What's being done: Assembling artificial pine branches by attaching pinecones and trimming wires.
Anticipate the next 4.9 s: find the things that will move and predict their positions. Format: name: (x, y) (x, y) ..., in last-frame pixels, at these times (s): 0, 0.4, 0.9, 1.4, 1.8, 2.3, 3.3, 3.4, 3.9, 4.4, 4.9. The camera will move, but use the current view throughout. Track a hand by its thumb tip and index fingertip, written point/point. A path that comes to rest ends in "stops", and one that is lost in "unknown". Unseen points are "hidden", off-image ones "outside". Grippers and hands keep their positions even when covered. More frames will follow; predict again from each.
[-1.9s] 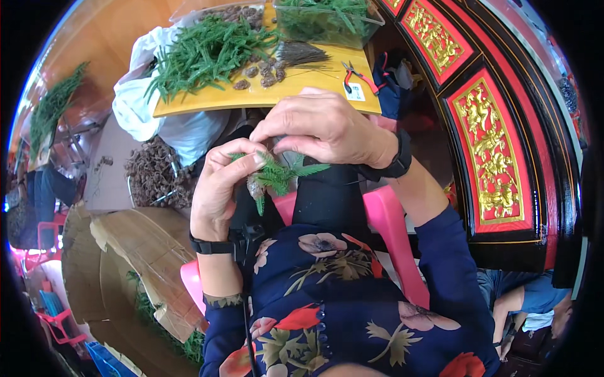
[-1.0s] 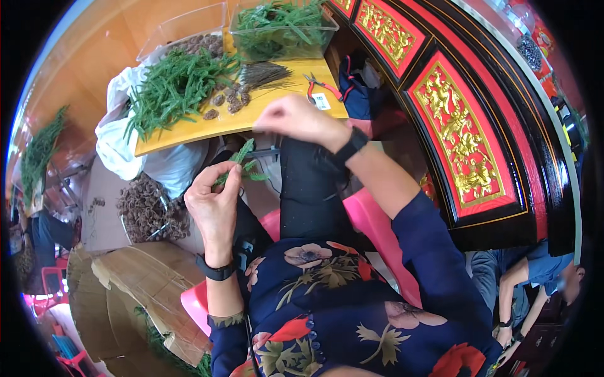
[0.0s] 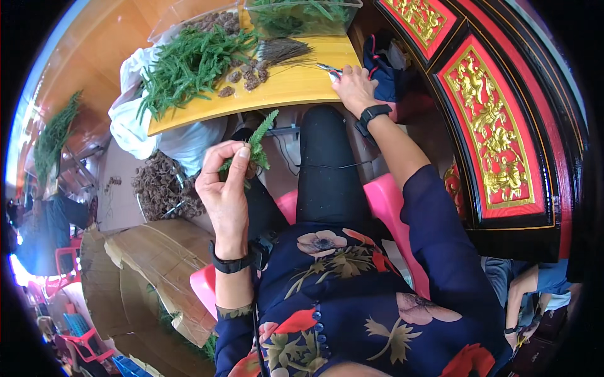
green pine sprig with attached pinecone: (251, 154) (265, 172) (266, 193) (264, 205) (266, 205) (249, 170) (244, 157) (240, 157) (240, 157) (237, 153) (231, 164)
red-and-black needle-nose pliers: (339, 74) (305, 103) (283, 144) (275, 147) (276, 148) (272, 144) (272, 148) (273, 145) (268, 147) (262, 142) (229, 133)
left hand: (242, 150)/(242, 144) (243, 158)/(247, 151) (239, 169)/(244, 169) (238, 174)/(243, 176) (241, 178)/(249, 176) (239, 158)/(241, 150) (236, 152)/(237, 150) (234, 151)/(234, 150) (231, 151)/(232, 152) (232, 150)/(230, 148) (212, 151)/(212, 152)
right hand: (330, 80)/(349, 72) (297, 114)/(302, 101) (293, 151)/(277, 137) (287, 151)/(267, 139) (290, 147)/(273, 138) (290, 148)/(280, 135) (290, 157)/(288, 147) (293, 156)/(288, 145) (290, 157)/(286, 146) (284, 151)/(281, 143) (251, 116)/(253, 112)

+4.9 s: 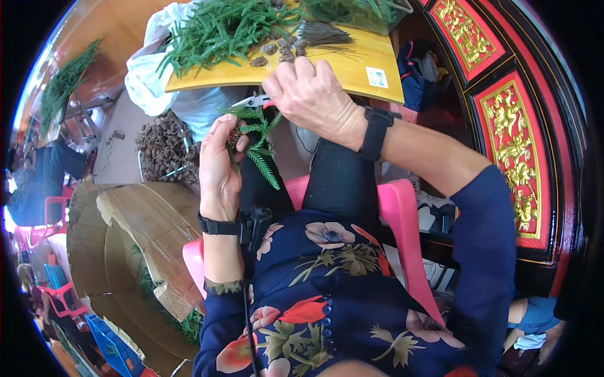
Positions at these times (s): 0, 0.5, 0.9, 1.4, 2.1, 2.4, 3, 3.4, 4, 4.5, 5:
green pine sprig with attached pinecone: (251, 136) (237, 123) (243, 124) (245, 122) (245, 118) (255, 126) (263, 135) (258, 133) (250, 135) (255, 131) (249, 119)
red-and-black needle-nose pliers: (266, 101) (256, 109) (280, 116) (278, 114) (287, 110) (293, 114) (301, 119) (303, 120) (292, 123) (306, 120) (311, 106)
left hand: (234, 118)/(233, 119) (228, 114)/(227, 109) (228, 115)/(227, 109) (231, 118)/(230, 109) (238, 119)/(235, 109) (241, 124)/(241, 114) (242, 125)/(244, 115) (244, 125)/(245, 116) (231, 125)/(235, 118) (244, 129)/(243, 114) (253, 124)/(243, 107)
right hand: (285, 90)/(288, 87) (299, 117)/(294, 103) (300, 127)/(297, 115) (291, 128)/(292, 119) (294, 129)/(290, 112) (300, 132)/(292, 116) (305, 134)/(299, 118) (308, 136)/(306, 124) (304, 138)/(309, 127) (313, 135)/(311, 116) (311, 120)/(311, 106)

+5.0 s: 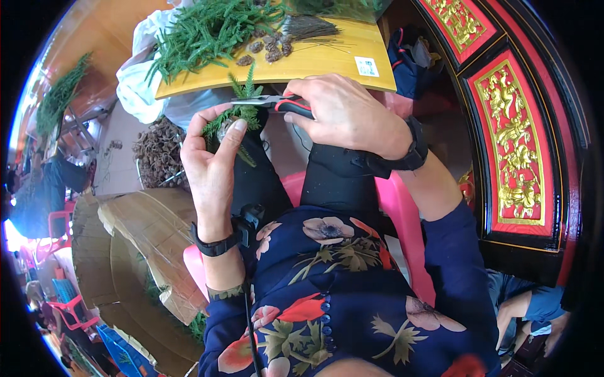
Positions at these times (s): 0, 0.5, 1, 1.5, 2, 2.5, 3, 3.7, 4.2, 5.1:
green pine sprig with attached pinecone: (237, 119) (252, 118) (262, 131) (265, 138) outside hidden hidden hidden hidden hidden
red-and-black needle-nose pliers: (279, 102) (298, 45) (286, 63) (293, 65) outside (371, 35) (370, 43) stops
small brown pinecone: (274, 56) (274, 56) (274, 56) (274, 56) (274, 56) (274, 56) (274, 56) (270, 54) (277, 112) (247, 127)
left hand: (241, 123)/(230, 107) (251, 126)/(239, 103) (269, 135)/(249, 103) (271, 139)/(260, 113) (266, 126)/(237, 98) (269, 131)/(250, 104) (273, 98)/(264, 82) (272, 63)/(269, 49) (255, 114)/(266, 103) (228, 133)/(239, 106)
right hand: (301, 115)/(300, 100) (275, 83)/(278, 75) (264, 109)/(269, 93) (277, 122)/(281, 108) outside (351, 49)/(371, 48) (333, 46)/(342, 33) (304, 77)/(303, 70) (304, 84)/(304, 81) (293, 132)/(287, 118)

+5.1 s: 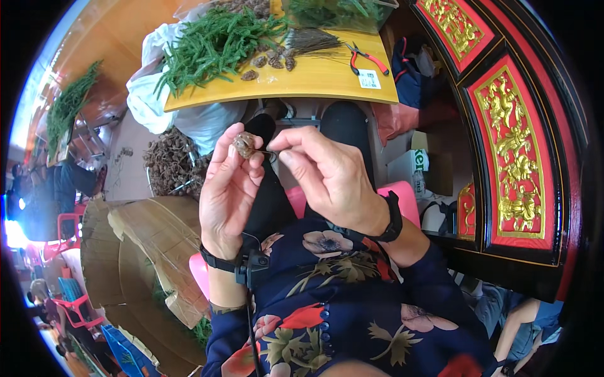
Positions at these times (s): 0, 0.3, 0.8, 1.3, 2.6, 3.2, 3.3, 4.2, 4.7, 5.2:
small brown pinecone: (244, 145) (251, 149) (258, 149) (285, 150) (279, 158) (299, 163) (298, 162) (294, 165) hidden hidden
thin brown wire: (264, 152) (266, 153) (270, 151) (254, 139) (271, 152) (264, 157) (263, 156) (279, 154) hidden hidden
left hand: (228, 150)/(239, 124) (231, 153)/(242, 126) (234, 153)/(244, 127) (260, 152)/(267, 134) (227, 154)/(247, 140) (245, 156)/(266, 150) (244, 157)/(263, 150) (254, 160)/(264, 156) (274, 159)/(270, 147) (290, 166)/(297, 169)
right hand: (287, 150)/(281, 137) (284, 157)/(282, 151) (290, 152)/(287, 144) (287, 153)/(284, 135) (293, 152)/(296, 147) (298, 156)/(302, 151) (298, 153)/(300, 150) (290, 148)/(282, 147) (289, 153)/(285, 152) (299, 162)/(296, 158)

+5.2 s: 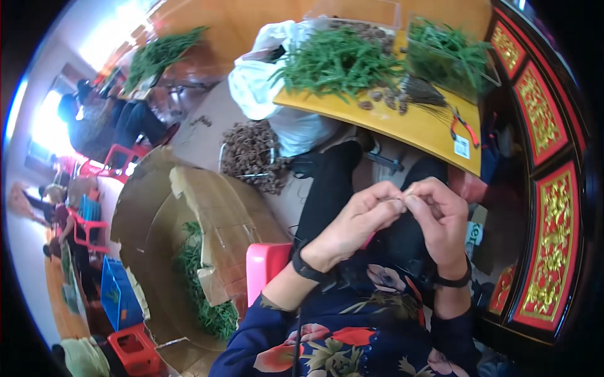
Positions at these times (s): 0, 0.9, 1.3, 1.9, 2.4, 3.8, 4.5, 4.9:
small brown pinecone: hidden hidden hidden (385, 199) (399, 188) (374, 184) (393, 171) (389, 179)
thin brown wire: hidden hidden hidden hidden hidden (389, 167) (404, 157) (400, 164)
left hand: (401, 201)/(404, 206) (390, 198)/(390, 206) (393, 203)/(397, 205) (392, 202)/(394, 198) (396, 195)/(393, 189) (385, 184)/(386, 183) (341, 79)/(339, 72) (328, 55)/(332, 48)
right hand: (408, 200)/(408, 196) (403, 201)/(403, 194) (410, 204)/(410, 198) (406, 202)/(403, 195) (414, 190)/(413, 179) (393, 176)/(387, 171) (405, 165)/(398, 165) (401, 173)/(394, 174)

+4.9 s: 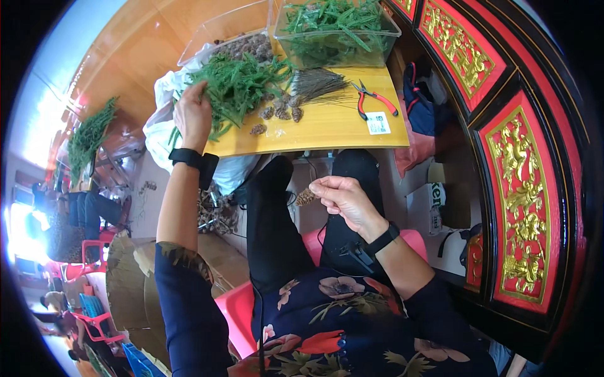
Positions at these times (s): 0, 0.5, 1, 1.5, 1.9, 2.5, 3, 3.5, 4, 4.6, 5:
small brown pinecone: (306, 197) (306, 196) (271, 246) (246, 274) (254, 262) (257, 262) (252, 262) (248, 262) (247, 260) stops
green artificial pine sprig: (207, 87) (216, 117) (248, 219) (232, 245) (235, 246) (243, 247) (242, 249) (237, 249) (235, 249) (231, 245) (233, 242)
left hand: (206, 97)/(208, 87) (215, 118)/(216, 115) (227, 230)/(226, 214) (229, 254)/(224, 245) (233, 259)/(215, 247) (237, 255)/(232, 242) (231, 256)/(228, 247) (225, 255)/(226, 246) (223, 256)/(224, 246) (236, 255)/(230, 252) (236, 251)/(231, 251)
right hand: (315, 187)/(310, 189) (313, 186)/(309, 188) (276, 228)/(273, 228) (249, 262)/(252, 258) (257, 249)/(260, 245) (259, 252)/(262, 248) (257, 254)/(260, 253) (252, 268)/(247, 255) (252, 256)/(239, 253) (256, 257)/(244, 255) (251, 261)/(245, 251)

